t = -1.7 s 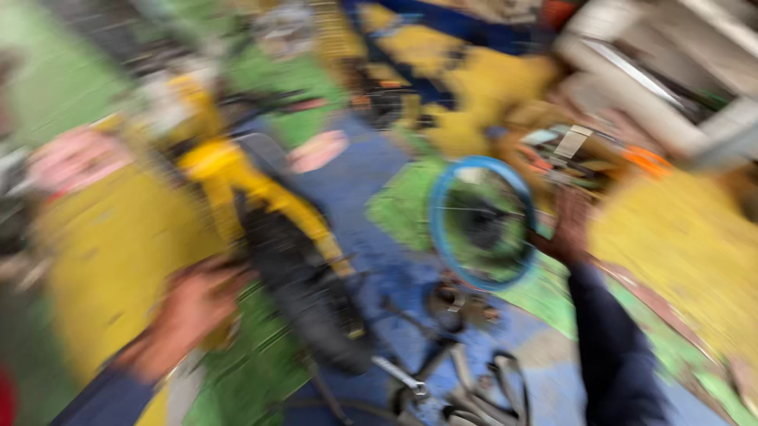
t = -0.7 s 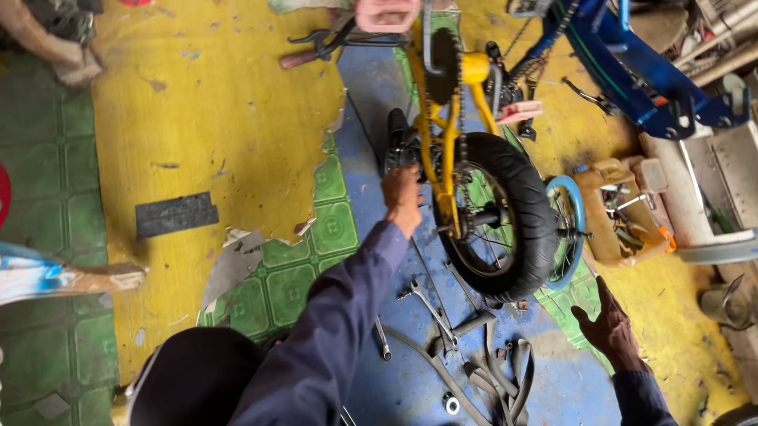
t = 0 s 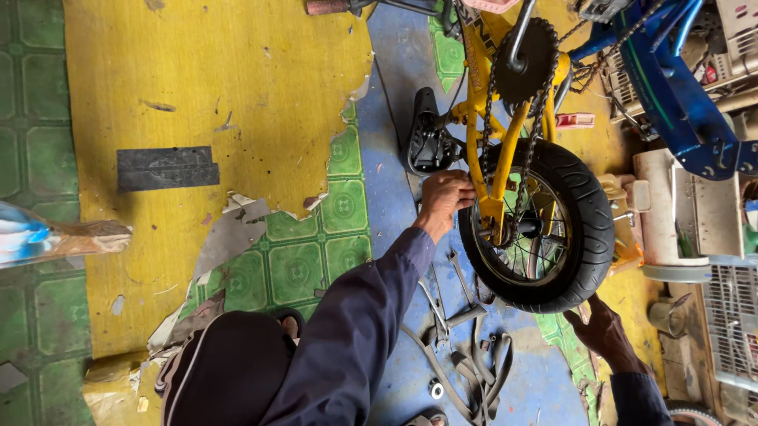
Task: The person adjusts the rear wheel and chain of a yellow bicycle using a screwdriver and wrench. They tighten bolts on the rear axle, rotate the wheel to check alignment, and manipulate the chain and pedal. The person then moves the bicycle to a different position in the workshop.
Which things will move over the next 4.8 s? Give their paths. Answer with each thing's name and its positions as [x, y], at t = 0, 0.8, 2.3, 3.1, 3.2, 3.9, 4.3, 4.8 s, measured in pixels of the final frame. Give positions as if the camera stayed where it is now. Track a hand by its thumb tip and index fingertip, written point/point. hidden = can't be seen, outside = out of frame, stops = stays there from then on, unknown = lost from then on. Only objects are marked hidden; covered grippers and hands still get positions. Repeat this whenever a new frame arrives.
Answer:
left hand: [469, 174]/[469, 170] [498, 195]/[499, 193] [500, 190]/[498, 195] [754, 282]/[757, 266] outside [622, 335]/[641, 310] [619, 305]/[644, 279] [636, 274]/[651, 269]
right hand: [563, 309]/[578, 280] [590, 343]/[609, 308] [587, 340]/[597, 309] [627, 340]/[640, 318] [639, 344]/[651, 323] [697, 323]/[712, 311] [727, 250]/[741, 244] [729, 211]/[739, 206]

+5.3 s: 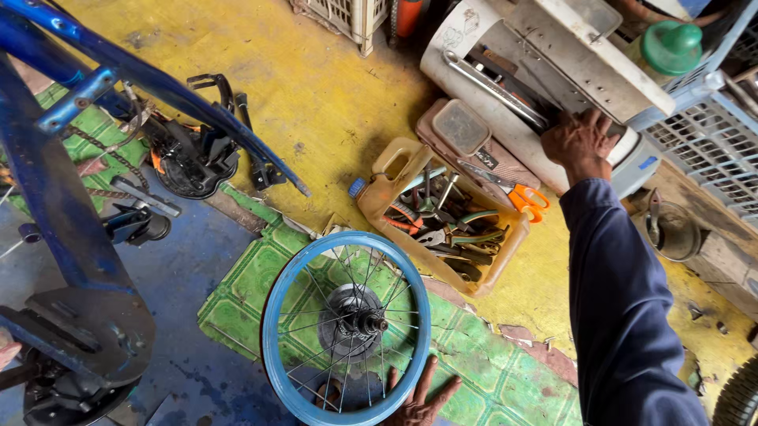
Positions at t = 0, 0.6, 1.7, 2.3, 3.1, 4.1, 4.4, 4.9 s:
green-handled screwdriver: hidden [565, 137] hidden outside outside outside outside outside
left hand: [457, 410]/[465, 372] outside/[467, 393] unknown
right hand: [552, 132]/[559, 114] [563, 171]/[564, 155] unknown

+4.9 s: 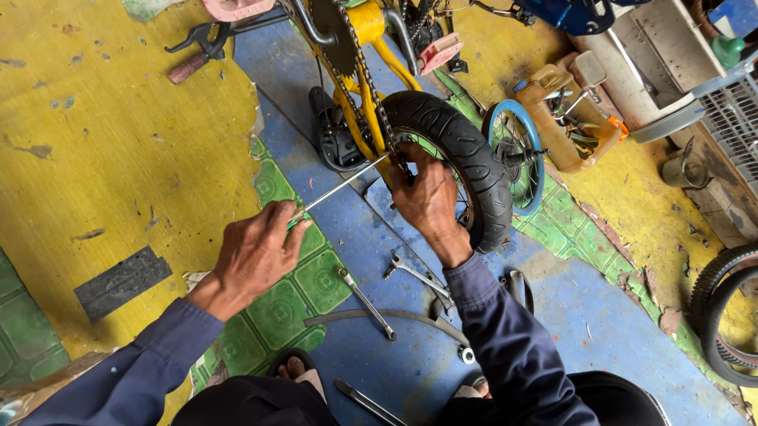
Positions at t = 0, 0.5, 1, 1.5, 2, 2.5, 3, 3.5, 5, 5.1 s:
left hand: [306, 222]/[291, 209] [307, 217]/[294, 229] [302, 218]/[288, 213] [297, 209]/[299, 231] [286, 214]/[287, 226] [304, 220]/[282, 208] [289, 216]/[279, 210] [266, 196]/[277, 221] [279, 210]/[288, 236] [289, 220]/[287, 230]
right hand: [393, 169]/[400, 148] [397, 166]/[403, 150] [384, 186]/[390, 179] [349, 172]/[336, 182] [354, 170]/[341, 178] [351, 166]/[342, 179] [359, 166]/[344, 167] [357, 161]/[344, 171] [352, 170]/[348, 185] [351, 169]/[348, 185]

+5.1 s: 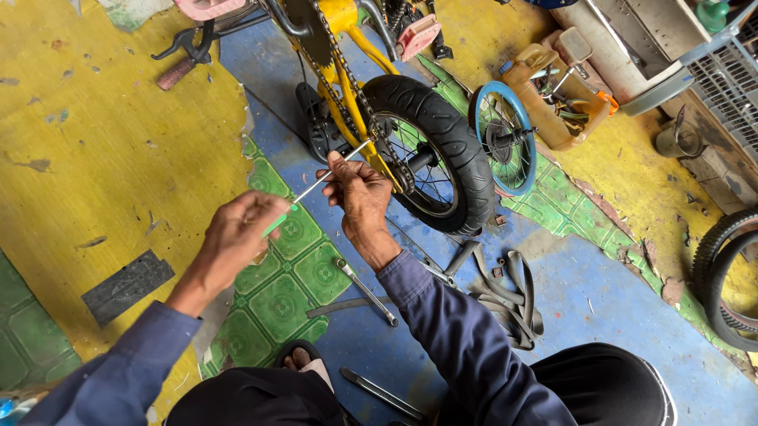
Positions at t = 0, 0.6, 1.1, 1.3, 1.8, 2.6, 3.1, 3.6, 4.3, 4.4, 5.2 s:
green-handled screwdriver: [302, 195] [308, 192] [309, 198] [315, 199] [315, 196] [307, 198] [315, 189] [328, 208] [336, 233] [334, 234] [365, 240]
left hand: [278, 206]/[277, 217] [290, 215]/[283, 217] [297, 215]/[298, 220] [307, 211]/[307, 216] [308, 209]/[303, 221] [303, 196]/[310, 211] [322, 188]/[321, 201] [356, 140]/[351, 129] [369, 149]/[366, 145] [367, 147]/[367, 143] [348, 160]/[348, 174]
right hand: [335, 155]/[333, 171] [339, 156]/[333, 164] [348, 156]/[340, 161] [350, 153]/[344, 165] [348, 149]/[345, 160] [355, 155]/[345, 156] [358, 152]/[348, 151] [357, 159]/[352, 164] [359, 191]/[353, 197] [360, 188]/[352, 198] [358, 190]/[357, 189]

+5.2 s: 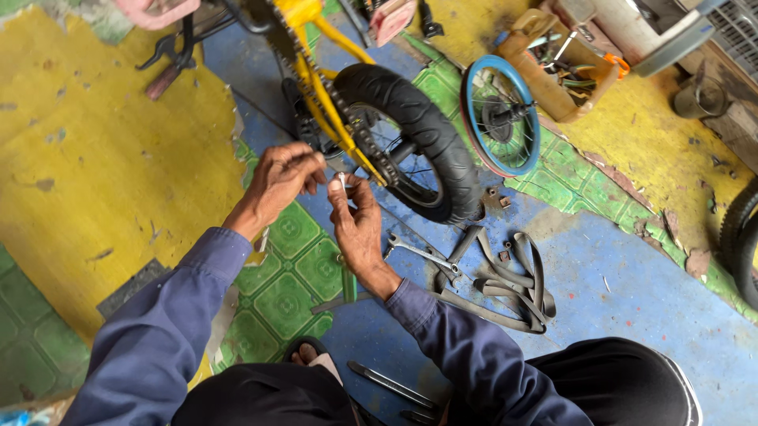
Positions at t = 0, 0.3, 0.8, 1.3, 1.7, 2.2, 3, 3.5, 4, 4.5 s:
green-handled screwdriver: [346, 240] [339, 235] [333, 235] [326, 229] [351, 255] [338, 228] [352, 229] [341, 263] stops
left hand: [320, 159]/[323, 174] [311, 195]/[313, 207] [294, 193]/[300, 203] [283, 189]/[285, 193] [279, 190]/[279, 188] [321, 148]/[322, 144] [306, 169]/[308, 167] [303, 240]/[303, 243] [304, 265]/[303, 257] [293, 171]/[292, 160]
right hand: [333, 189]/[334, 188] [311, 204]/[317, 197] [299, 204]/[305, 200] [298, 204]/[306, 199] [329, 227]/[330, 232] [329, 216]/[324, 225] [342, 223]/[337, 228] [340, 204]/[345, 190] [326, 146]/[334, 145] [320, 148]/[321, 154]

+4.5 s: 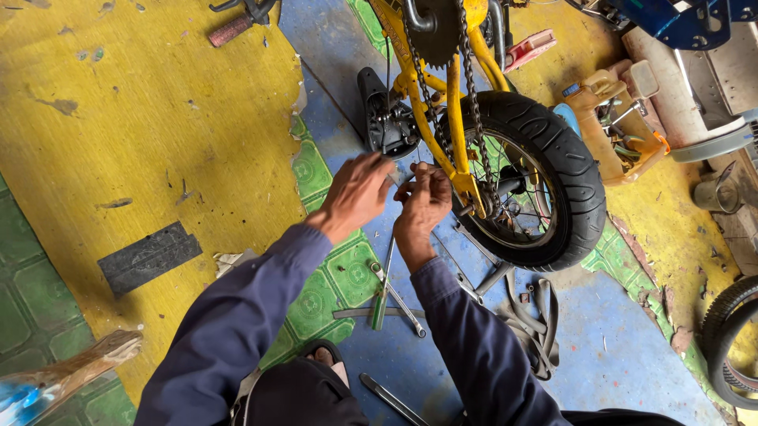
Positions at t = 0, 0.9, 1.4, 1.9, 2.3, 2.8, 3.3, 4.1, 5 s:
left hand: [386, 181]/[388, 169] [405, 177]/[417, 159] [390, 146]/[388, 144] [404, 140]/[400, 143] [401, 144]/[407, 138] [396, 152]/[411, 134] [397, 137]/[407, 130] [393, 145]/[404, 138] [390, 157]/[402, 143]
right hand: [425, 166]/[421, 172] [413, 176]/[416, 167] [409, 166]/[413, 157] [405, 156]/[407, 159] [403, 154]/[405, 157] [424, 156]/[414, 161] [412, 158]/[407, 159] [413, 154]/[412, 149] [408, 149]/[410, 146]

